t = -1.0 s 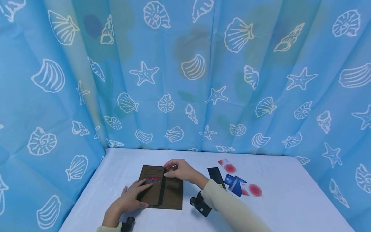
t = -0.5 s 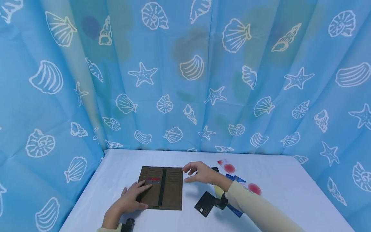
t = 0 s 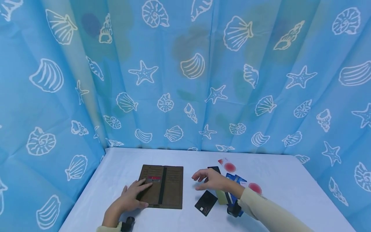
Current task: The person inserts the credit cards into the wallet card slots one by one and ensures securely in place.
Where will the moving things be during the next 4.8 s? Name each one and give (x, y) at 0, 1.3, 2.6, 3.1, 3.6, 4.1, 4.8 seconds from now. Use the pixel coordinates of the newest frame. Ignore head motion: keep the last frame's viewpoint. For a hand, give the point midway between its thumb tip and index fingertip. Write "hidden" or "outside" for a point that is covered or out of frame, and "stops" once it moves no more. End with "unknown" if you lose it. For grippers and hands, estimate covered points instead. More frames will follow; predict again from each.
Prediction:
black credit card with chip: (206, 203) (203, 201) (202, 191) (202, 191) (201, 192) (200, 190) (195, 184)
right hand: (196, 180) (202, 198) (202, 188) (199, 186) (197, 185) (197, 181) (194, 174)

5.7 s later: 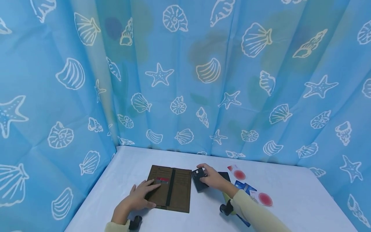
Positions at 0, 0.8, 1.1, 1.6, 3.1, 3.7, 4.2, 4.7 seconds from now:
black credit card with chip: (200, 179) (195, 171) (190, 167) (182, 165) (167, 168) (166, 170) stops
right hand: (200, 170) (196, 163) (193, 159) (186, 157) (174, 162) stops

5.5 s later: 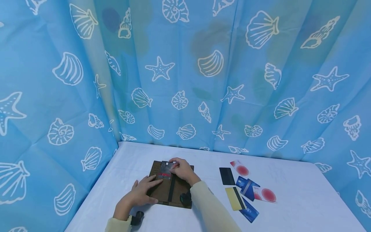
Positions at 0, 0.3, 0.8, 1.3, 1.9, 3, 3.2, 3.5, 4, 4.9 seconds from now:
right hand: (173, 164) (172, 165) (172, 166) (172, 167) (172, 168) (169, 169) stops

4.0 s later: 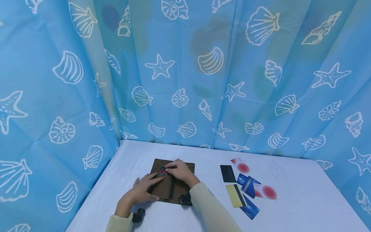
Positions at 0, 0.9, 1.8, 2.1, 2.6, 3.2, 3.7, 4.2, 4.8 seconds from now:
right hand: (169, 166) (169, 168) (169, 169) (169, 169) (183, 166) (215, 170) (228, 173) (238, 174) (254, 180)

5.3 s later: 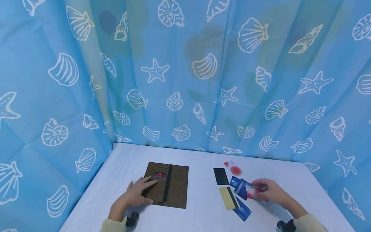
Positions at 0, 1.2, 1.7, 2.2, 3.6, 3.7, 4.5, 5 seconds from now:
white and red credit card: (257, 193) (259, 189) (244, 178) (231, 171) (205, 160) (204, 159) (185, 160) (176, 161)
right hand: (251, 186) (253, 181) (240, 171) (230, 163) (209, 152) (208, 152) (191, 153) (182, 154)

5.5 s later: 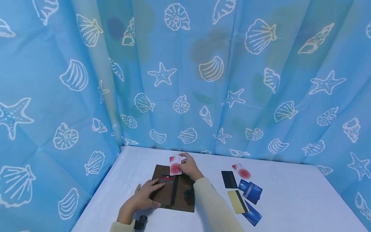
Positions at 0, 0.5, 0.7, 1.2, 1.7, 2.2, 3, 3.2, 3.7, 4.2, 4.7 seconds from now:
white and red credit card: (176, 166) (173, 166) (172, 166) (170, 166) (170, 166) (170, 167) (170, 169) stops
right hand: (181, 159) (179, 159) (178, 159) (178, 160) (178, 161) (177, 162) (176, 163) (176, 163) (175, 166) stops

